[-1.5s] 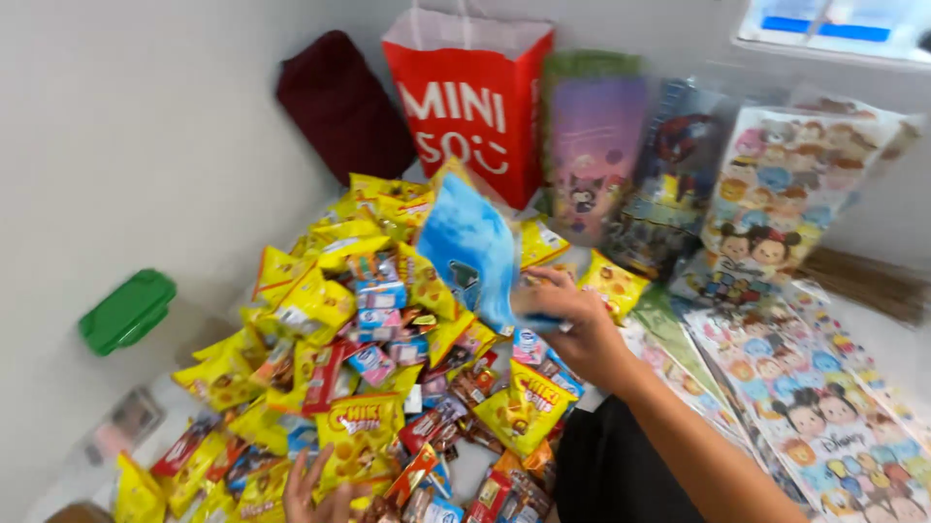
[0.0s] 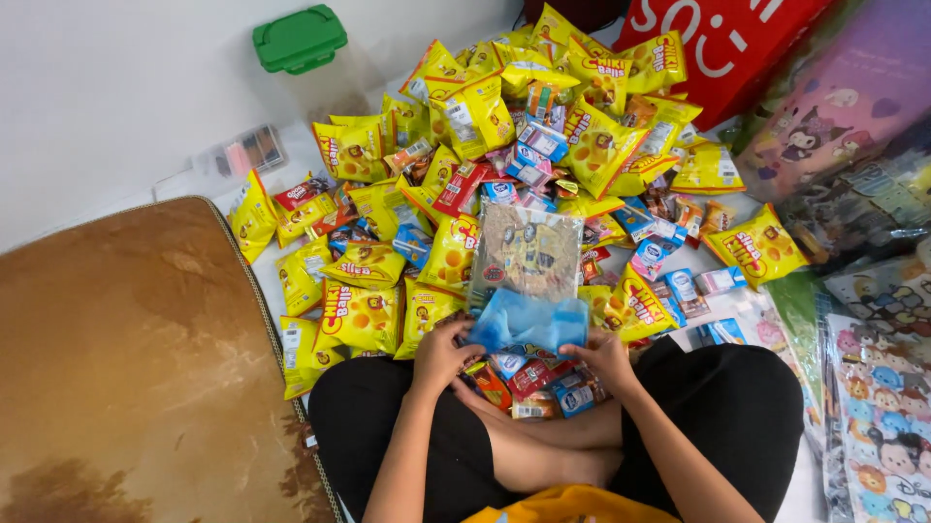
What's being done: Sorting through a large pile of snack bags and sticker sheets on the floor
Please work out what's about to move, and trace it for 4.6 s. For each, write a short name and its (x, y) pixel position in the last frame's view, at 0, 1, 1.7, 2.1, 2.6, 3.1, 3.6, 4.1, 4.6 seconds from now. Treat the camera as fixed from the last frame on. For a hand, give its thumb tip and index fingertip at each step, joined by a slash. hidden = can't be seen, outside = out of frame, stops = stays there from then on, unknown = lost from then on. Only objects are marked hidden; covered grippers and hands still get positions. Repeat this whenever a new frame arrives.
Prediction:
blue Tayo gift bag: (527, 283) (532, 281) (544, 268) (543, 276) (552, 272) stops
small blue and brown milk carton: (666, 304) (666, 304) (683, 286) (707, 290) (676, 242) (545, 308) (541, 340) (552, 331) (555, 329)
yellow Chiki Balls bag: (634, 308) (655, 279) (640, 289) stops
left hand: (488, 347)/(474, 325) (493, 347)/(496, 312) (495, 340)/(500, 294) (498, 346)/(504, 298) (506, 339)/(511, 295) (513, 340)/(513, 301) (521, 341)/(519, 303) (517, 341)/(525, 304) (513, 350)/(516, 312)
right hand: (554, 347)/(565, 345) (594, 340)/(607, 303) (649, 327)/(667, 309) (692, 295)/(700, 288) (680, 259)/(673, 240) (556, 327)/(554, 296) (559, 338)/(553, 330) (639, 323)/(636, 321) (616, 336)/(624, 338)

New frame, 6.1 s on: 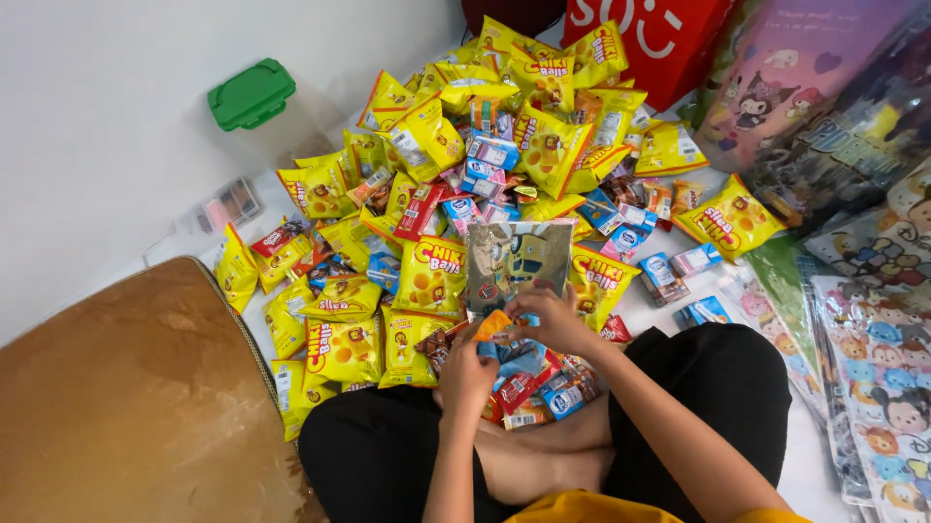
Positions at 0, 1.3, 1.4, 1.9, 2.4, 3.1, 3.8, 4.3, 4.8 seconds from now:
small orange snack packet: (492, 325) (535, 349) (536, 347) (535, 345) (538, 345) (541, 348) hidden hidden hidden
red and purple snack packets: hidden hidden hidden (596, 344) (613, 312) (628, 290) (526, 338) (514, 340) (519, 345)
right hand: (500, 339)/(504, 312) (608, 339)/(601, 335) (603, 342)/(599, 339) (605, 349)/(605, 341) (625, 319)/(626, 306) (638, 301)/(640, 291) (528, 333)/(527, 327) (537, 334)/(536, 339) (530, 327)/(527, 318)

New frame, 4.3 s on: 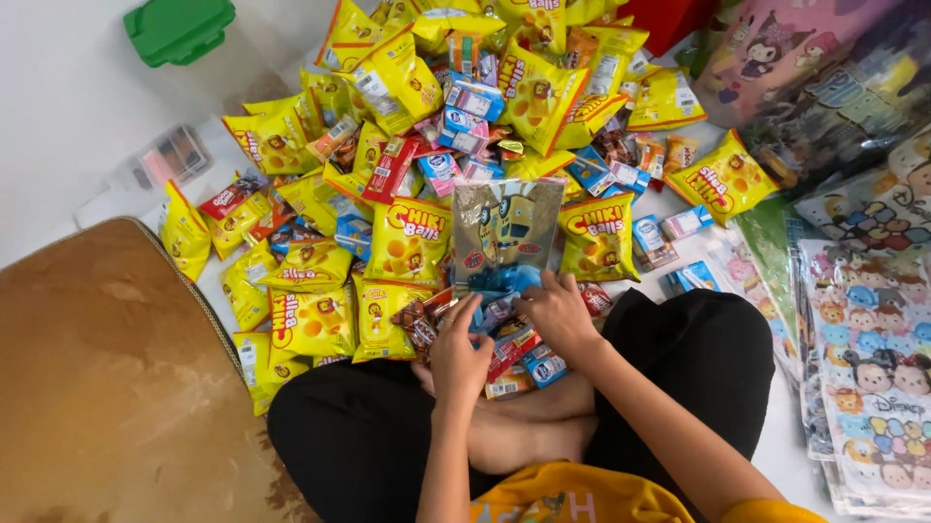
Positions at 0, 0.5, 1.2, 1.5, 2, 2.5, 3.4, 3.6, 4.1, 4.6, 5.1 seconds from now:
orange-red wafer packet: hidden hidden hidden hidden hidden (562, 224) (599, 185) (524, 264) hidden hidden hidden
left hand: (482, 338)/(481, 295) (483, 345)/(480, 300) (485, 357)/(480, 306) (471, 354)/(464, 307) (465, 353)/(455, 306) (460, 350)/(456, 308) (468, 344)/(463, 301) stops
right hand: (523, 304)/(522, 309) (517, 298)/(514, 289) (590, 298)/(589, 257) (589, 288)/(607, 245) (564, 274)/(557, 252) (566, 249)/(552, 228) (594, 228)/(599, 223) (517, 292)/(523, 273) (506, 293)/(507, 289) (552, 294)/(534, 298) (555, 293)/(528, 276)

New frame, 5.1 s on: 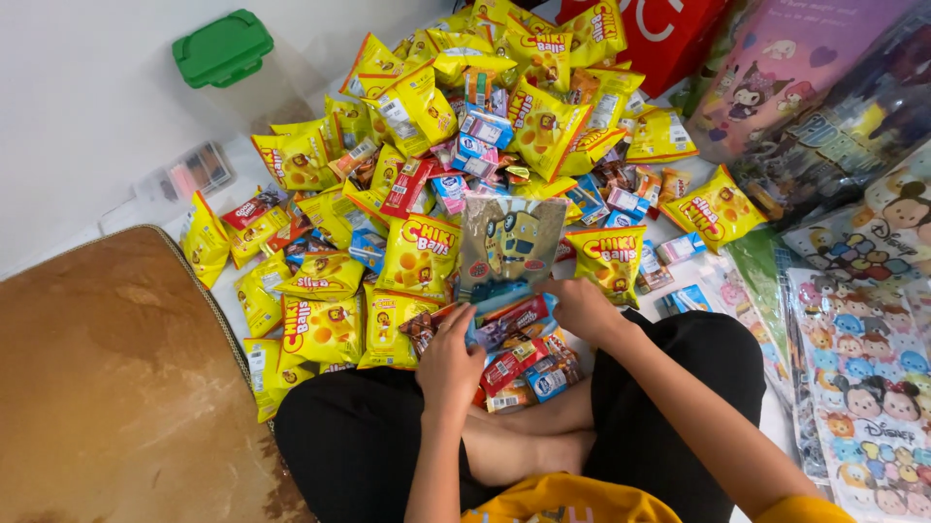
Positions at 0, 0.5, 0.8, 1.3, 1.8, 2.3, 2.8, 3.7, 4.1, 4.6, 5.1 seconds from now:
blue Tayo gift bag: (511, 266) (531, 274) (535, 276) (536, 251) (532, 210) (535, 193) (534, 198) (539, 218) (545, 224) (537, 240) (533, 245)
red and purple snack packets: (512, 323) (533, 308) (536, 293) hidden hidden hidden hidden hidden hidden hidden hidden
yellow Chiki Balls bag: (607, 263) (607, 263) (607, 263) (607, 263) (607, 263) (607, 263) (597, 273) (716, 98) (667, 7) (524, 86) (562, 141)
left hand: (473, 347)/(475, 309) (482, 334)/(488, 291) (479, 312)/(490, 267) (470, 279)/(484, 226) (448, 231)/(472, 170) (455, 198)/(463, 146) (450, 205)/(455, 156) (458, 214)/(467, 159) (473, 205)/(475, 154) (459, 214)/(455, 232) (448, 214)/(458, 162)
right hand: (557, 307)/(532, 291) (586, 288)/(554, 264) (600, 261)/(561, 236) (619, 214)/(570, 188) (629, 156)/(582, 119) (648, 148)/(649, 115) (600, 285)/(624, 265) (725, 93)/(714, 84) (679, 6)/outside (543, 112)/(563, 53) (569, 162)/(584, 100)

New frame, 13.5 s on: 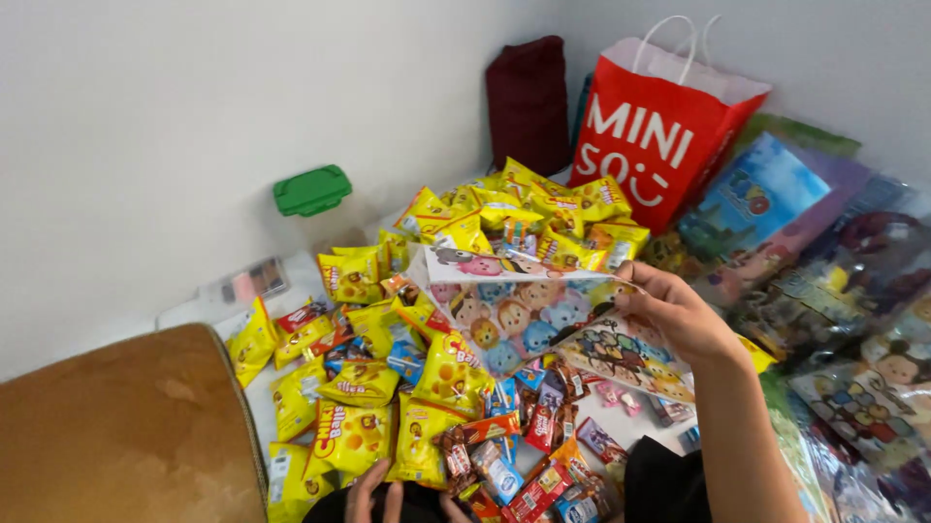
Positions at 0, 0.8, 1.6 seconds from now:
Disney Tsum Tsum gift bag: (550, 320) (517, 416) (551, 343)
left hand: (399, 485)/(386, 464) (492, 406)/(487, 396) (460, 344)/(479, 332)
right hand: (616, 298)/(616, 295) (572, 393)/(563, 371) (598, 311)/(592, 307)

